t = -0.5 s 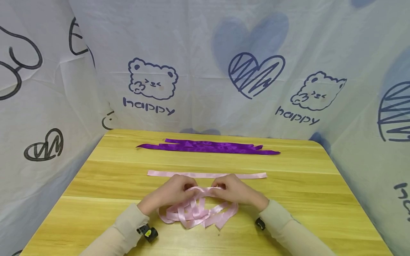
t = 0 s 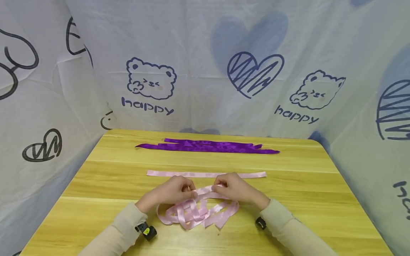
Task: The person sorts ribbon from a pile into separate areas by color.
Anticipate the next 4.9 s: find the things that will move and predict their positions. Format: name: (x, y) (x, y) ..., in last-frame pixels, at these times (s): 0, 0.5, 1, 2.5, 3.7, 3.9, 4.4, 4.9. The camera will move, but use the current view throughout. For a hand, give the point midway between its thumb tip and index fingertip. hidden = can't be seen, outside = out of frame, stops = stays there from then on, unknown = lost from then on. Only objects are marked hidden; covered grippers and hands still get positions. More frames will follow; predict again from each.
pink satin ribbon: (204, 190) (203, 188) (203, 189) (202, 179) (205, 180) stops
left hand: (195, 193) (185, 189) (174, 190) (151, 178) (144, 177) (144, 177) (144, 175) (144, 163)
right hand: (212, 187) (215, 186) (225, 188) (247, 176) (264, 180) (264, 180) (264, 179) (263, 169)

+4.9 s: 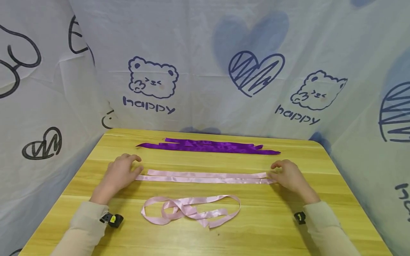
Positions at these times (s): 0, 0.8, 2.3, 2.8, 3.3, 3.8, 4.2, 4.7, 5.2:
pink satin ribbon: (203, 200) (203, 200) (206, 194) (204, 191) (203, 191) (202, 186) (202, 183) stops
left hand: (145, 162) (191, 178) (203, 194) (188, 191) (174, 191) (161, 184) (152, 181) (144, 181) (142, 182)
right hand: (264, 170) (218, 183) (208, 193) (217, 189) (227, 189) (237, 185) (244, 182) (255, 181) (264, 183)

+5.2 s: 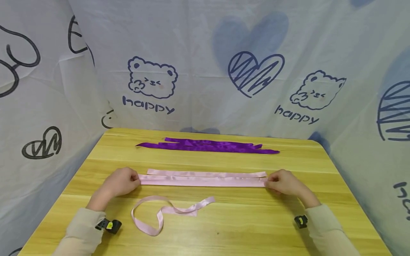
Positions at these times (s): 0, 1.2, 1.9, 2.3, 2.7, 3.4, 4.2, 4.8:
pink satin ribbon: (133, 213) (133, 213) (133, 213) (133, 213) (133, 213) (138, 212) (140, 210) (152, 232)
left hand: (141, 181) (133, 180) (167, 173) (186, 185) (193, 196) (195, 202) (194, 197) (183, 195)
right hand: (263, 183) (266, 181) (236, 172) (213, 182) (202, 198) (202, 201) (197, 198) (211, 192)

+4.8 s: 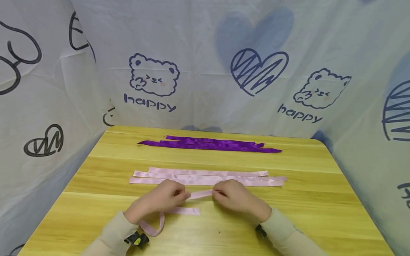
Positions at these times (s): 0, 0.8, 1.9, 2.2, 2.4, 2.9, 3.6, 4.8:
pink satin ribbon: (151, 229) (170, 211) (179, 180) (186, 182) (189, 181) (193, 177) (201, 175) (206, 172)
left hand: (184, 194) (190, 198) (171, 182) (164, 179) (160, 179) (151, 176) (138, 172) (137, 170)
right hand: (212, 191) (223, 186) (241, 180) (247, 180) (250, 180) (256, 179) (266, 178) (269, 177)

